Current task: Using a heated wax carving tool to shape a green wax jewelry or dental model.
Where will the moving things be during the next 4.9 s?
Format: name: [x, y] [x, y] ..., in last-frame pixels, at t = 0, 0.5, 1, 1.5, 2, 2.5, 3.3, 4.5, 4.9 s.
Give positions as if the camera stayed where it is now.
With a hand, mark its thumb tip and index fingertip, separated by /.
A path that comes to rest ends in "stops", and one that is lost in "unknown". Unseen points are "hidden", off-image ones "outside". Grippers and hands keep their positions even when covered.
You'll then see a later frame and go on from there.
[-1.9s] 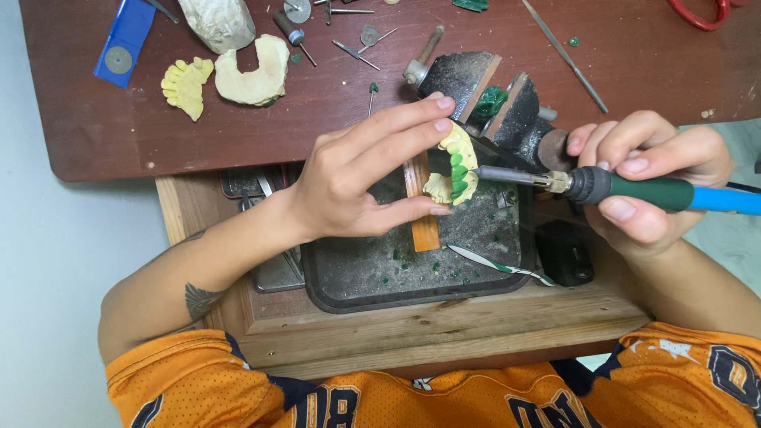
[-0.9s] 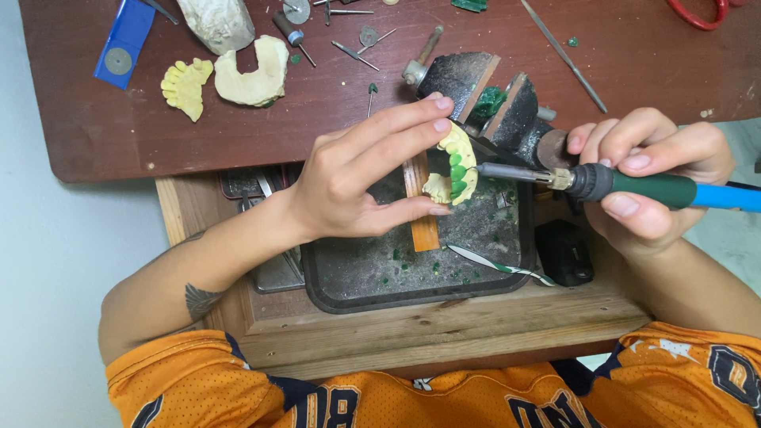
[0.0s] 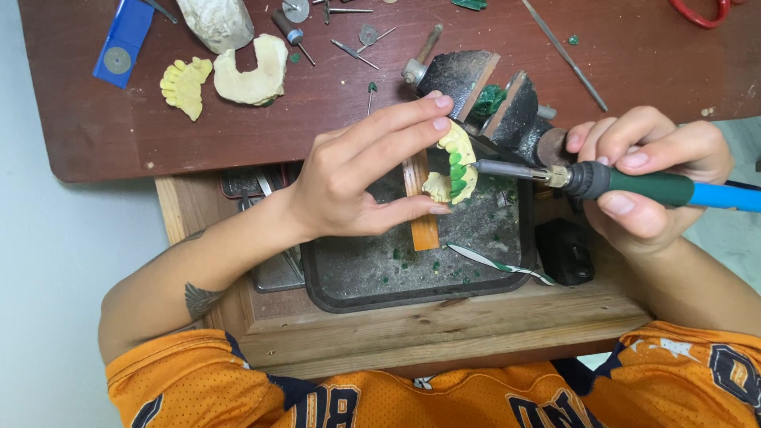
yellow dental cast with green wax teeth: [458, 165] [458, 165] [458, 165] [451, 170] [436, 165] [421, 151] [433, 152] [421, 168] [435, 167]
blue and green heated wax pen: [623, 183] [624, 184] [622, 183] [657, 162] [672, 140] [661, 147] [653, 154] [653, 154] [650, 146]
left hand: [447, 201]/[447, 126] [446, 201]/[446, 127] [446, 201]/[446, 126] [440, 203]/[447, 136] [436, 199]/[424, 138] [411, 195]/[369, 81] [412, 164]/[396, 109] [413, 166]/[429, 113] [423, 179]/[431, 120]
right hand: [606, 197]/[643, 165] [606, 196]/[644, 167] [607, 197]/[642, 165] [667, 170]/[681, 139] [742, 163]/[698, 126] [658, 163]/[678, 123] [650, 165]/[675, 134] [654, 168]/[678, 135] [651, 154]/[681, 128]

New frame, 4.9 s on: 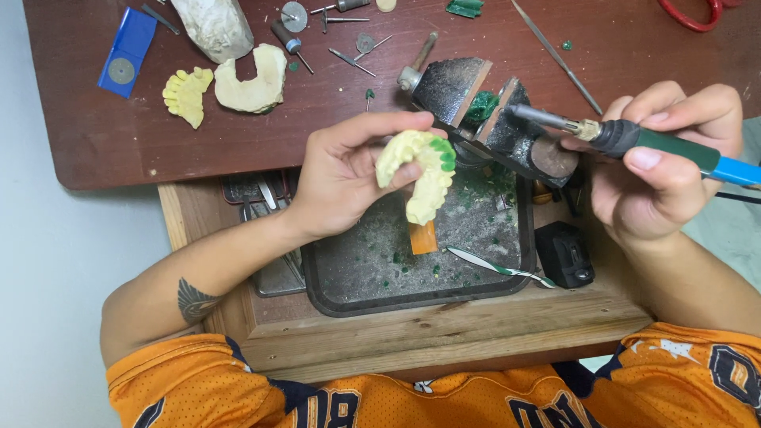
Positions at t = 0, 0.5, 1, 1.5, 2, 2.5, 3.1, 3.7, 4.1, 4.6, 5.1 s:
yellow dental cast with green wax teeth: [429, 164] [449, 187] [447, 185] [444, 180] [442, 177] [445, 176] [445, 177] [445, 177] [445, 177] [441, 177] [436, 171]
blue and green heated wax pen: [640, 141] [633, 138] [630, 137] [629, 138] [628, 155] [609, 173] [608, 172] [609, 171] [609, 172] [628, 161] [633, 138]
left hand: [417, 176]/[424, 118] [430, 190]/[432, 159] [428, 190]/[432, 158] [427, 187]/[428, 151] [426, 185]/[427, 145] [429, 184]/[431, 143] [430, 186]/[433, 145] [430, 187]/[431, 147] [431, 187]/[431, 148] [427, 185]/[430, 143] [423, 178]/[417, 135]
right hand: [641, 149]/[669, 122] [634, 144]/[661, 117] [636, 141]/[662, 118] [635, 141]/[660, 118] [630, 164]/[661, 133] [594, 184]/[627, 155] [593, 184]/[626, 154] [593, 185]/[627, 153] [594, 183]/[629, 154] [627, 173]/[657, 140] [640, 143]/[663, 121]

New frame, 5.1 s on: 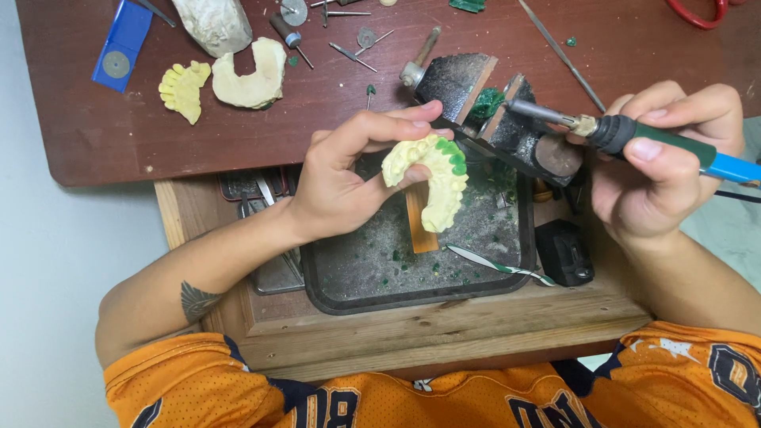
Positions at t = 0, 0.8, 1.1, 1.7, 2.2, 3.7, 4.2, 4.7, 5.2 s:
blue and green heated wax pen: [636, 138] [637, 136] [637, 154] [614, 170] [612, 170] [610, 168] [610, 169] [609, 167] [635, 153]
right hand: [643, 143]/[667, 121] [646, 141]/[671, 121] [639, 162]/[667, 136] [597, 182]/[636, 151] [596, 182]/[633, 154] [590, 179]/[628, 150] [591, 182]/[629, 153] [589, 180]/[625, 150] [634, 166]/[666, 135]

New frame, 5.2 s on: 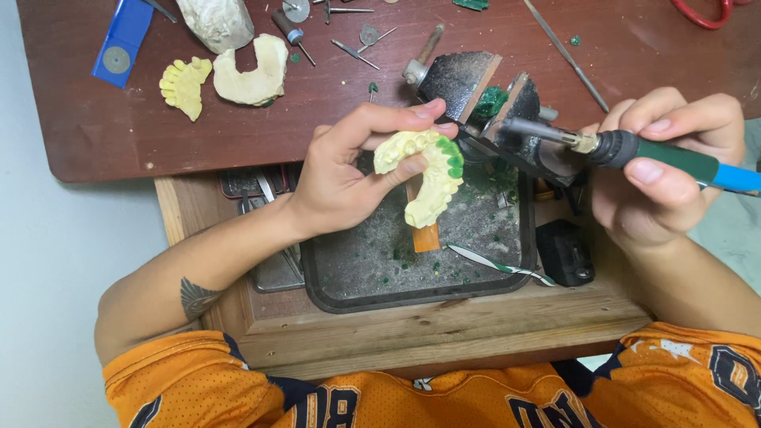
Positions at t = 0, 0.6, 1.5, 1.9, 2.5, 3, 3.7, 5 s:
blue and green heated wax pen: [639, 152] [643, 137] [645, 136] [627, 165] [614, 173] [612, 172] [614, 173] [635, 140]
left hand: [424, 165]/[420, 126] [428, 177]/[434, 135] [421, 169]/[425, 124] stops
right hand: [637, 165]/[669, 134] [651, 140]/[676, 117] [657, 137]/[680, 114] [620, 176]/[651, 144] [603, 186]/[631, 155] [602, 183]/[631, 155] [604, 182]/[633, 154] [650, 142]/[667, 125]

